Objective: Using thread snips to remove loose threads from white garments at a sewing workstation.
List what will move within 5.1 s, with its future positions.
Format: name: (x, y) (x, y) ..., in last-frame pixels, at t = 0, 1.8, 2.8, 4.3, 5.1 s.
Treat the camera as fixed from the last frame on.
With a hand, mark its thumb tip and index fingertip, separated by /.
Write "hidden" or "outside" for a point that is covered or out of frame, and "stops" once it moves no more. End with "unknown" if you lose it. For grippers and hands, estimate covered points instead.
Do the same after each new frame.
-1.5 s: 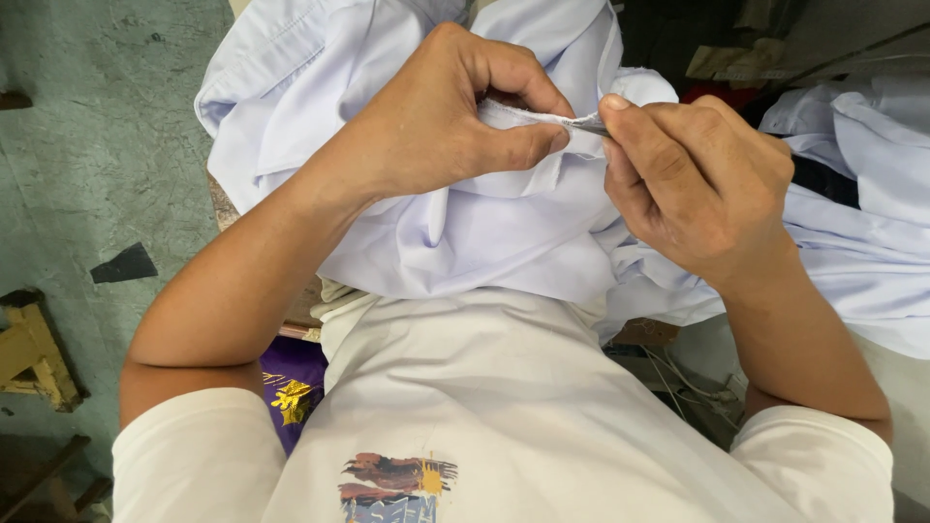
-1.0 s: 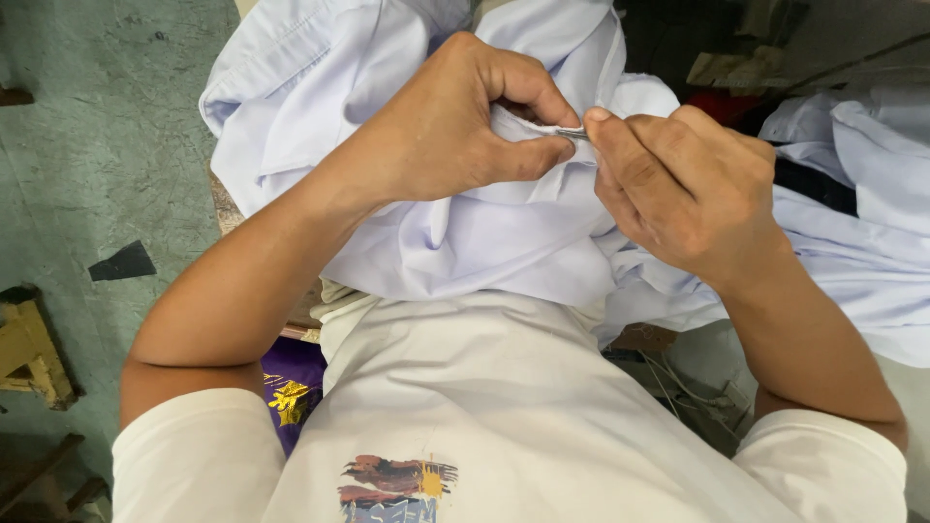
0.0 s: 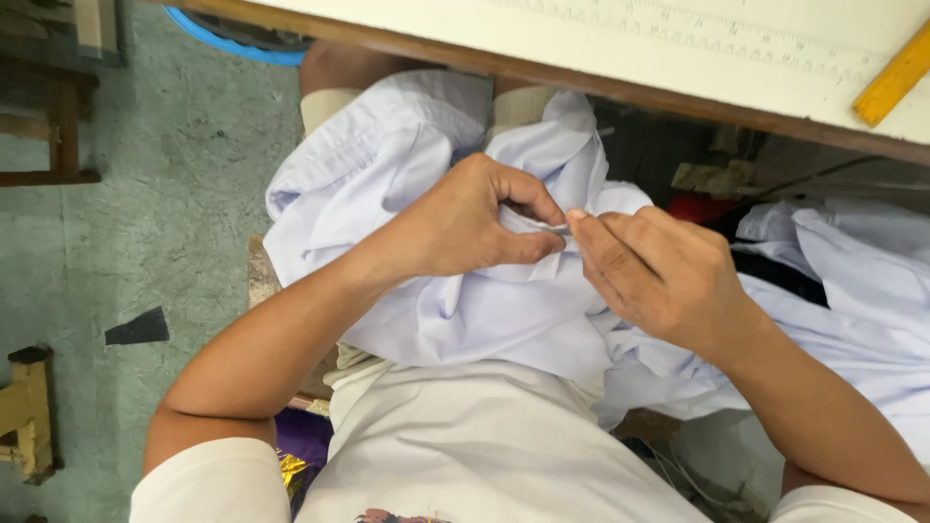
white shirt: (458, 283) (502, 285) (466, 254) (473, 262) (475, 266)
black thread snips: (564, 228) hidden (566, 182) (572, 209) (583, 222)
left hand: (564, 241)/(570, 233) (595, 268)/(547, 233) (486, 210)/(494, 193) (525, 201)/(547, 210) (537, 213)/(557, 223)
right hand: (588, 225)/(576, 211) (814, 308)/(800, 294) (543, 203)/(559, 164) (570, 203)/(584, 197) (576, 216)/(589, 209)

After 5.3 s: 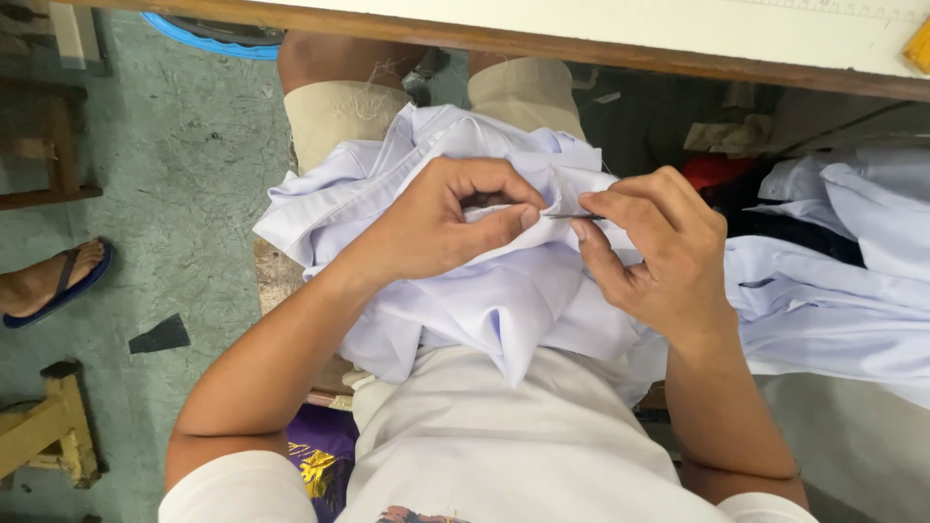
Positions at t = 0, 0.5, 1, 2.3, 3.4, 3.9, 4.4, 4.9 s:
black thread snips: (580, 216) (576, 211) (575, 212) (577, 211) (564, 216) (561, 217) (559, 216) (551, 216)
left hand: (536, 214)/(544, 221) (529, 205)/(534, 211) (529, 205)/(531, 213) (527, 222)/(528, 215) (533, 227)/(529, 220) (522, 231)/(543, 214) (524, 232)/(523, 225) (522, 225)/(529, 224)
right hand: (575, 211)/(589, 205) (573, 206)/(585, 198) (570, 206)/(582, 198) (579, 206)/(588, 191) (567, 212)/(574, 193) (566, 212)/(569, 193) (558, 217)/(566, 194) (552, 214)/(559, 192)

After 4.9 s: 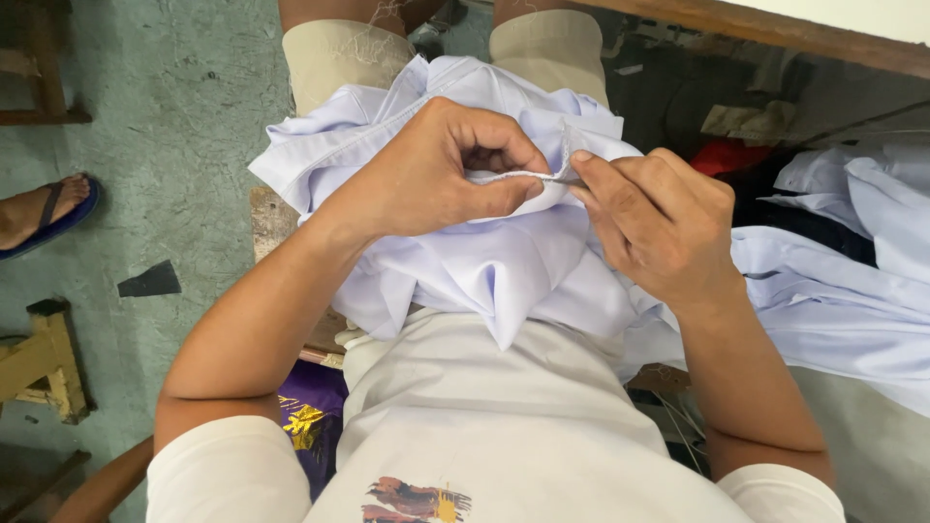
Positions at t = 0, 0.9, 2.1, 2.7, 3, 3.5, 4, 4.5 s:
black thread snips: (571, 182) (565, 181) (574, 182) (577, 182) (608, 187) (631, 183) (587, 167) (575, 168)
left hand: (540, 188)/(547, 188) (544, 189)/(556, 187) (538, 188)/(562, 182) (532, 183)/(529, 181) (536, 198)/(545, 186) (542, 186)/(540, 180) (546, 166)/(558, 165) (542, 153)/(557, 167)
right hand: (572, 180)/(582, 156) (572, 183)/(581, 157) (579, 189)/(589, 155) (587, 186)/(586, 161) (545, 215)/(549, 148) (571, 190)/(581, 168) (612, 164)/(607, 155) (595, 162)/(592, 152)

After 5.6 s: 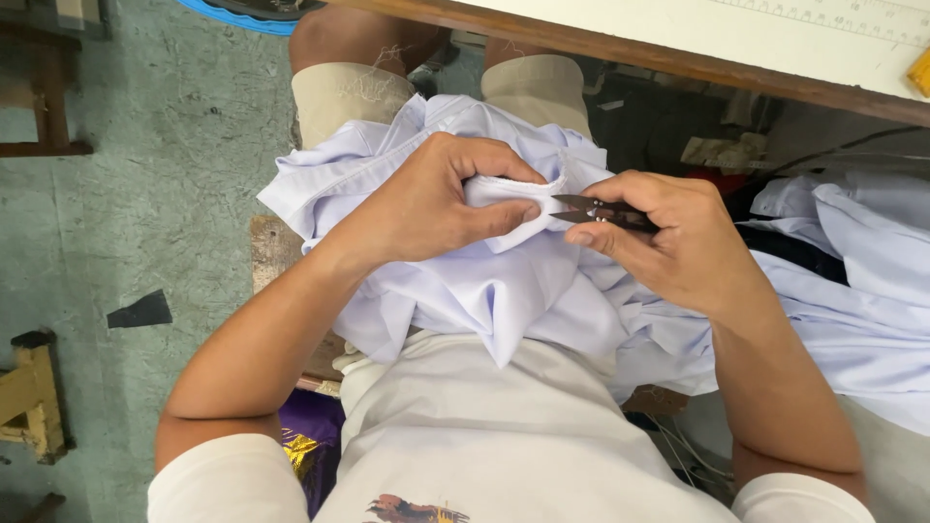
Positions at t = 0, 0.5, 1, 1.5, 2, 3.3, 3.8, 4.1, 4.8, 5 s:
white shirt: (468, 257) (464, 265) (460, 268) (460, 274) (463, 273) (464, 244) (472, 255) (464, 252) (452, 267) (450, 271)
black thread snips: (602, 212) (601, 207) (596, 209) (596, 218) (611, 218) (587, 216) (643, 207) (597, 217) (566, 220) (562, 220)
left hand: (536, 212)/(551, 194) (540, 214)/(550, 208) (545, 217)/(555, 211) (559, 226)/(559, 220) (555, 217)/(556, 207) (542, 207)/(556, 197) (527, 215)/(517, 207) (494, 216)/(488, 191) (512, 220)/(511, 212) (508, 221)/(513, 215)
right hand: (571, 225)/(576, 206) (577, 234)/(583, 197) (570, 237)/(574, 201) (564, 234)/(573, 230) (585, 240)/(587, 228) (555, 234)/(566, 229) (615, 220)/(621, 220) (576, 235)/(571, 221) (544, 240)/(546, 221) (540, 237)/(548, 234)

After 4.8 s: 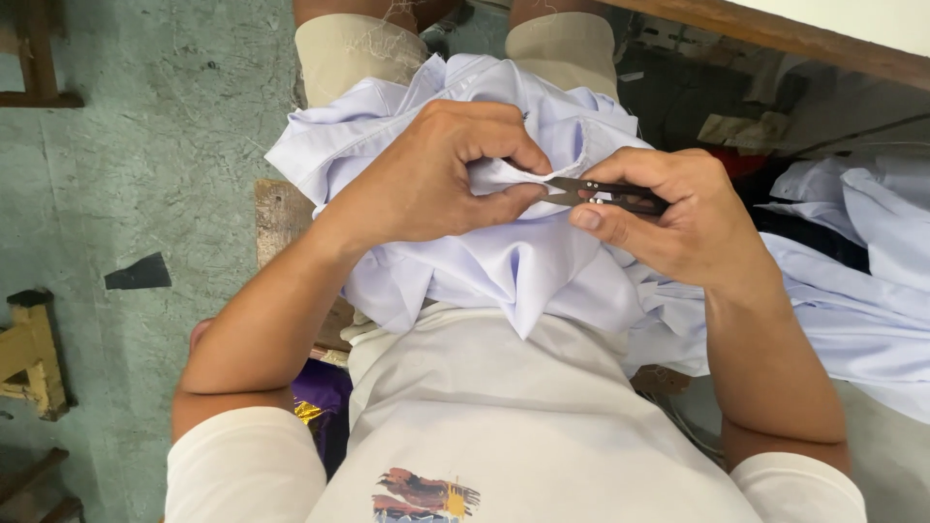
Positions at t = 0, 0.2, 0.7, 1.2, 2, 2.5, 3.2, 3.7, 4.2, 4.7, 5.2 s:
white shirt: (480, 240) (477, 244) (478, 250) (477, 248) (497, 232) (490, 237) (487, 244) stops
black thread snips: (600, 195) (597, 193) (595, 203) (630, 186) (622, 214) (604, 212) (604, 206) stops
left hand: (546, 191)/(546, 183) (542, 193)/(549, 186) (548, 199)/(566, 196) (580, 218)/(573, 186) (558, 187)/(567, 175) (552, 187)/(569, 180) (560, 194)/(568, 188) (563, 194)/(570, 186) stops
right hand: (576, 215)/(578, 195) (573, 211)/(579, 209) (574, 223)/(581, 215) (593, 227)/(598, 147) (622, 222)/(618, 224) (608, 218)/(607, 221) (612, 210)/(609, 224) stops

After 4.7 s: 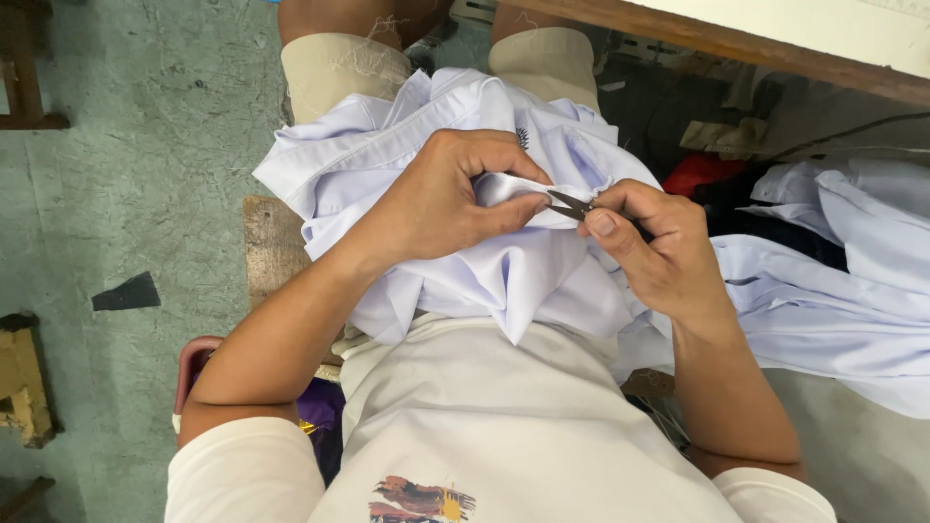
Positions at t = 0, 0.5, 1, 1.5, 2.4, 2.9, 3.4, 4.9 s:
white shirt: (472, 254) (473, 256) (472, 257) (470, 260) (468, 226) (471, 235) (491, 239) (476, 259)
black thread snips: (586, 211) (584, 210) (580, 211) (570, 208) (567, 213) (602, 201) (630, 226) (571, 216)
left hand: (548, 201)/(553, 195) (549, 202)/(555, 193) (552, 206)/(557, 197) (555, 209)/(563, 201) (553, 219)/(563, 214) (480, 180)/(489, 176) (539, 203)/(539, 185) (545, 213)/(553, 200)
right hand: (594, 214)/(584, 231) (595, 212)/(586, 231) (592, 214)/(582, 232) (584, 208)/(580, 234) (578, 218)/(584, 239) (566, 213)/(576, 195) (641, 233)/(625, 223) (593, 217)/(576, 231)

